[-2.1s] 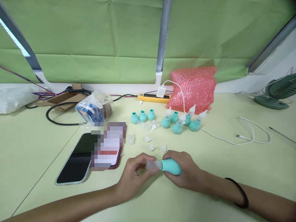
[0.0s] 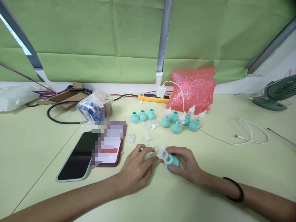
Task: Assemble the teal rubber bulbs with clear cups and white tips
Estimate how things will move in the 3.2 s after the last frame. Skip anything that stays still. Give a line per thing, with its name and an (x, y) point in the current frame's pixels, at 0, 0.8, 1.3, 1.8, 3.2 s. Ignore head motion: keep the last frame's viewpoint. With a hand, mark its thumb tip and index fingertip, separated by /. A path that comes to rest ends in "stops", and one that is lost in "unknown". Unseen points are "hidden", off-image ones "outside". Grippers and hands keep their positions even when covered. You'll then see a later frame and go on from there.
teal rubber bulb: (173, 162) (174, 162) (175, 164) (176, 168) (177, 162)
white nozzle tip: (149, 156) (151, 146) (152, 150) (154, 154) (153, 155)
left hand: (151, 165)/(158, 161) (151, 148)/(151, 145) (153, 154)/(154, 149) (154, 155)/(154, 152) (153, 159)/(156, 151)

